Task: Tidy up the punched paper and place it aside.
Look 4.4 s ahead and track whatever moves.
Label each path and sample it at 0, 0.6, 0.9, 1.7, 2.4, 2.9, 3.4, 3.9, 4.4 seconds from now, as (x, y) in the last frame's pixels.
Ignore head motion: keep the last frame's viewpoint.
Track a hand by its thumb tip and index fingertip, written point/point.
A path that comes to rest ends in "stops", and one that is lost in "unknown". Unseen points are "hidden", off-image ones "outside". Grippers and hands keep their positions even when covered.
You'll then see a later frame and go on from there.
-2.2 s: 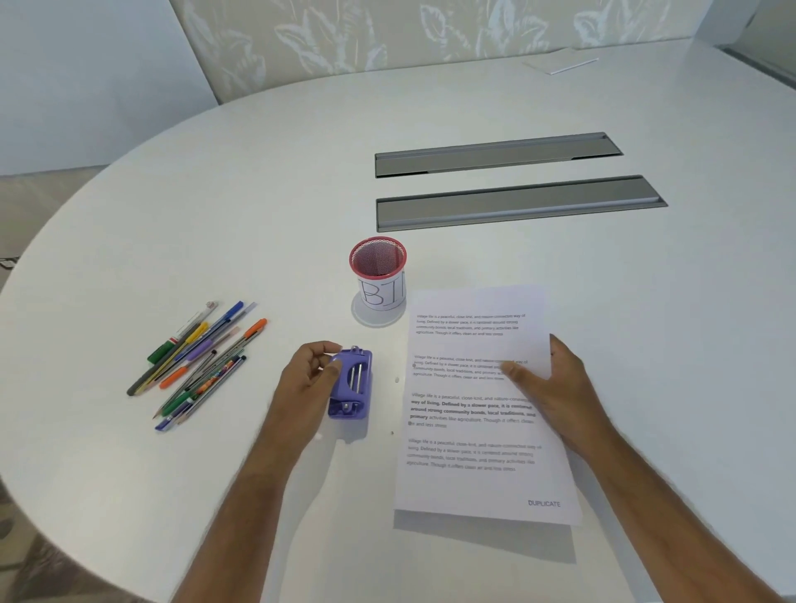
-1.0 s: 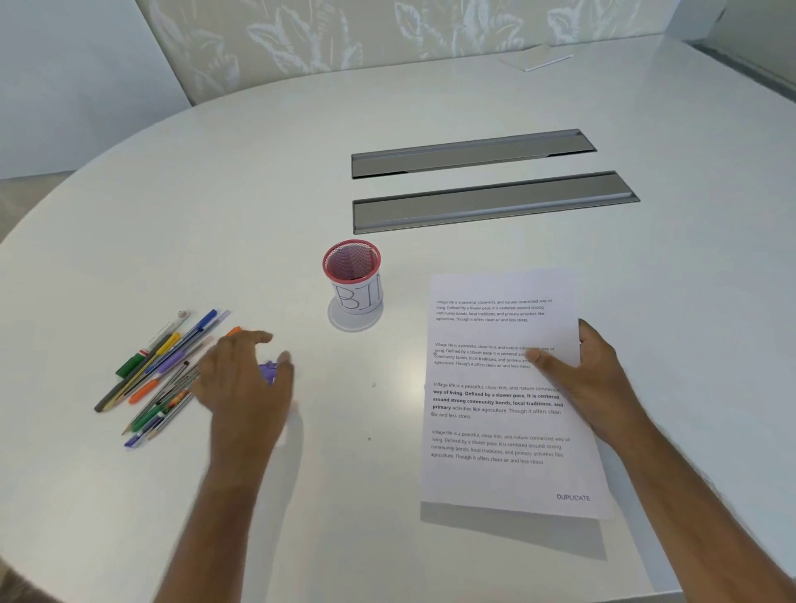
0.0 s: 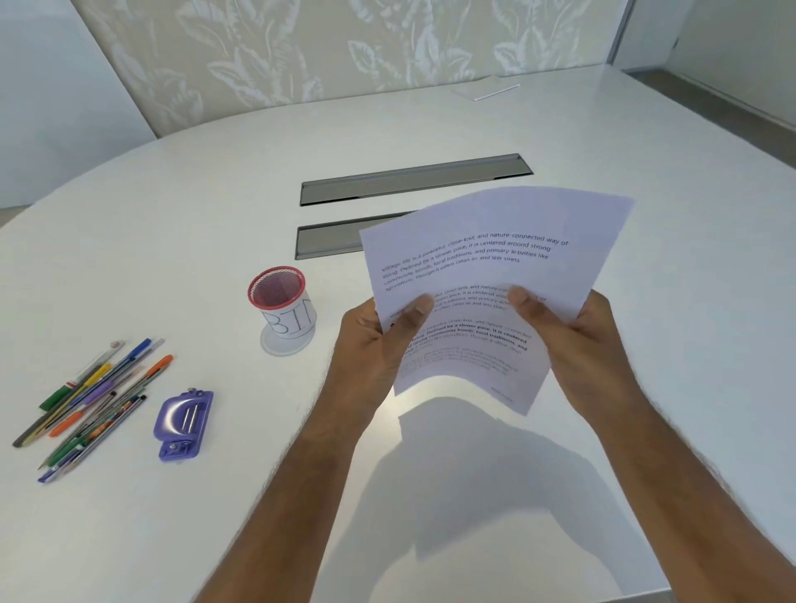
printed white paper: (473, 298) (468, 308) (433, 272) (440, 294) (468, 298) (464, 322) (464, 324) (439, 301) (436, 287)
left hand: (422, 294)/(433, 285) (431, 309)/(434, 300) (405, 291)/(402, 266) (362, 297)/(354, 263) (379, 339)/(386, 306) (393, 348)/(401, 338) (385, 335)/(391, 325) (359, 316)/(354, 297) (363, 319)/(354, 294)
right hand: (520, 287)/(510, 271) (497, 317)/(494, 299) (507, 327)/(506, 313) (526, 325)/(532, 300) (549, 313)/(551, 294) (521, 337)/(523, 330) (523, 334)/(527, 322) (537, 331)/(547, 326) (541, 312)/(564, 315)

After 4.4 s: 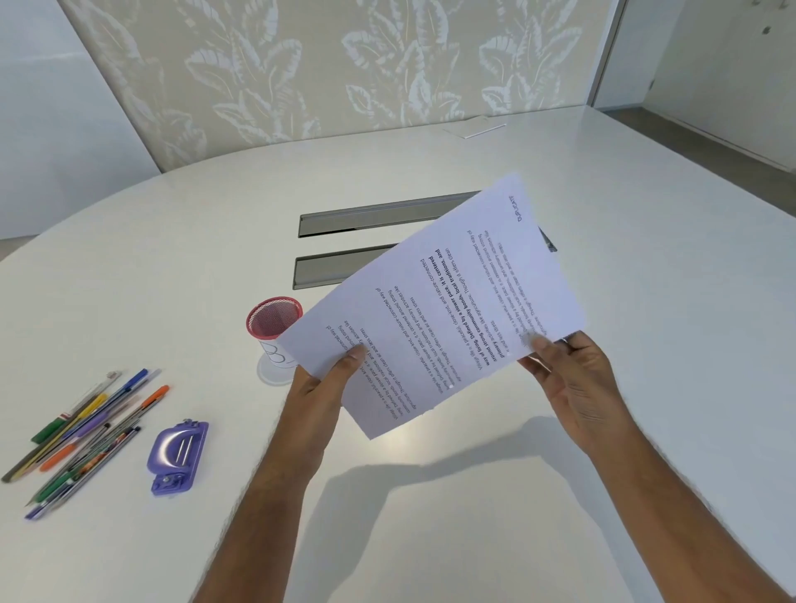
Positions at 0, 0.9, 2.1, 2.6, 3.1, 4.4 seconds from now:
printed white paper: (429, 317) (462, 326) (447, 337) (419, 311) (409, 296) (445, 344)
left hand: (359, 350)/(350, 325) (376, 368)/(379, 359) (405, 358)/(414, 348) (390, 342)/(387, 325) (399, 340)/(400, 311) (386, 376)/(380, 358)
right hand: (530, 340)/(552, 343) (505, 336)/(506, 319) (482, 348)/(480, 329) (483, 363)/(479, 347) (490, 362)/(488, 333) (513, 361)/(516, 348)

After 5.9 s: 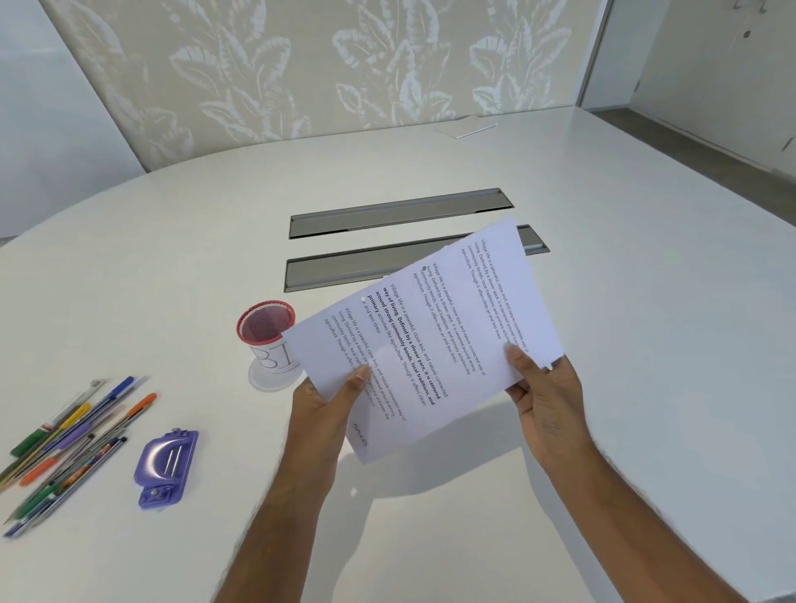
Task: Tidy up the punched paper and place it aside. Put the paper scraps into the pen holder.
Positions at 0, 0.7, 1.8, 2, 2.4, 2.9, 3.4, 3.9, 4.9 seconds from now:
printed white paper: (423, 342) (469, 383) (510, 420) (504, 422) (487, 393) stops
tiny paper scrap: hidden (286, 447) (286, 447) (286, 447) (286, 447) (286, 447) (286, 447) (284, 454) (294, 399)
tiny paper scrap: hidden (275, 506) (275, 506) (275, 506) (275, 506) (275, 506) (275, 506) (276, 505) (254, 446)
left hand: (363, 368)/(357, 346) (388, 419)/(394, 409) (465, 465)/(459, 438) (443, 455)/(433, 434) (345, 460)/(344, 442) (245, 484)/(258, 475) (275, 507)/(270, 497) (271, 505)/(269, 507) (251, 451)/(239, 454)
right hand: (509, 349)/(517, 326) (518, 348)/(528, 334) (526, 368)/(536, 350) (520, 373)/(545, 341) (438, 397)/(436, 382) (337, 430)/(331, 429) (293, 443)/(293, 443) (281, 448)/(289, 447) (295, 401)/(303, 396)

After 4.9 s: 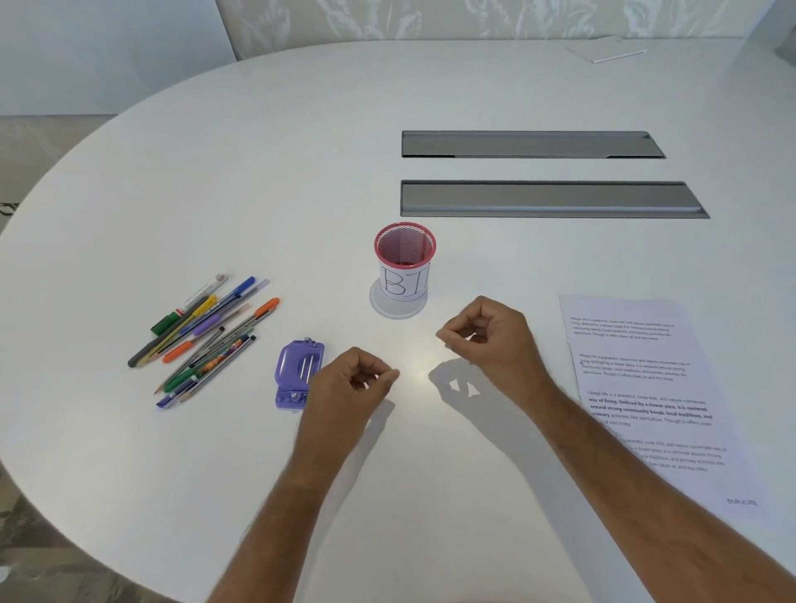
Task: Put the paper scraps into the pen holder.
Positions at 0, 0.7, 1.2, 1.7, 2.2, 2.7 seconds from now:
tiny paper scrap: (439, 333) (411, 232) (415, 230) (414, 225) (413, 231) hidden
tiny paper scrap: (397, 372) (399, 231) (398, 230) (402, 225) (401, 229) hidden
left hand: (390, 376)/(384, 377) (397, 237)/(391, 227) (402, 235)/(391, 222) (401, 232)/(391, 219) (398, 232)/(401, 230) (386, 225)/(397, 206)
right hand: (442, 335)/(455, 332) (418, 237)/(418, 229) (422, 237)/(426, 227) (420, 231)/(422, 228) (412, 233)/(422, 232) (426, 227)/(415, 226)

